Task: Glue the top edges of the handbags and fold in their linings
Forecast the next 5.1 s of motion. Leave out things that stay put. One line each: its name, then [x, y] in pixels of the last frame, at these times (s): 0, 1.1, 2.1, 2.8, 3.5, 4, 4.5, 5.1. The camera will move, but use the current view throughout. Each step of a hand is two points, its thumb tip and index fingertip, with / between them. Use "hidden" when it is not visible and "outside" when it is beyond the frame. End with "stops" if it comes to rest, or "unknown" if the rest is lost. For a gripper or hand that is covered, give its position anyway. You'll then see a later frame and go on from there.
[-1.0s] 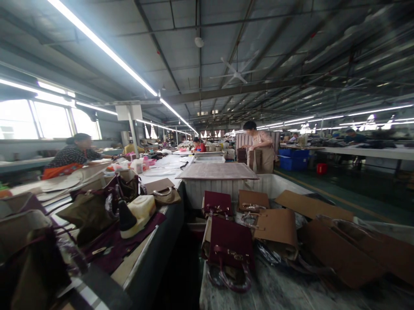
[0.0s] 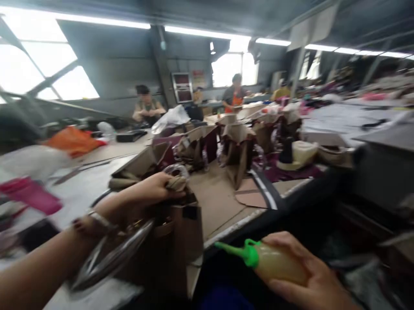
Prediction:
brown handbag with olive lining: [165, 250] [156, 246] [158, 246] [158, 249] stops
glue bottle with green nozzle: [275, 263] [231, 246] [229, 254] [229, 256] stops
right hand: [264, 280]/[259, 249] [231, 251]/[223, 235] [231, 258]/[221, 240] [229, 261]/[223, 244] [229, 264]/[225, 245] [227, 271]/[226, 250] stops

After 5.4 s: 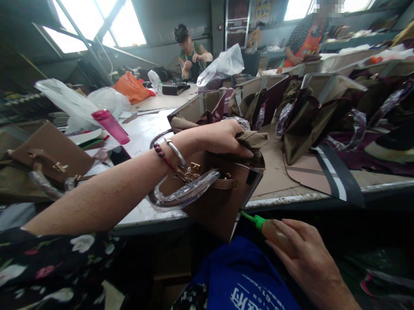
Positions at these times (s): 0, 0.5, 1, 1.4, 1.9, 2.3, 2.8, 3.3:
brown handbag with olive lining: [217, 193] [216, 195] [214, 201] [211, 203] [212, 202] [212, 204] [206, 212] [202, 216]
glue bottle with green nozzle: [277, 233] [275, 238] [272, 235] [275, 244] [278, 242] [274, 245] [275, 244] [275, 252]
left hand: [250, 158]/[239, 155] [249, 161]/[238, 158] [243, 176]/[233, 173] [242, 179]/[230, 179] [240, 179]/[230, 179] [238, 180]/[229, 180] [226, 187]/[219, 191] [222, 192]/[216, 197]
right hand: [273, 238]/[274, 221] [270, 242]/[272, 225] [267, 239]/[269, 222] [269, 248]/[270, 229] [270, 244]/[272, 226] [267, 248]/[267, 229] [269, 252]/[269, 233] [267, 257]/[267, 237]

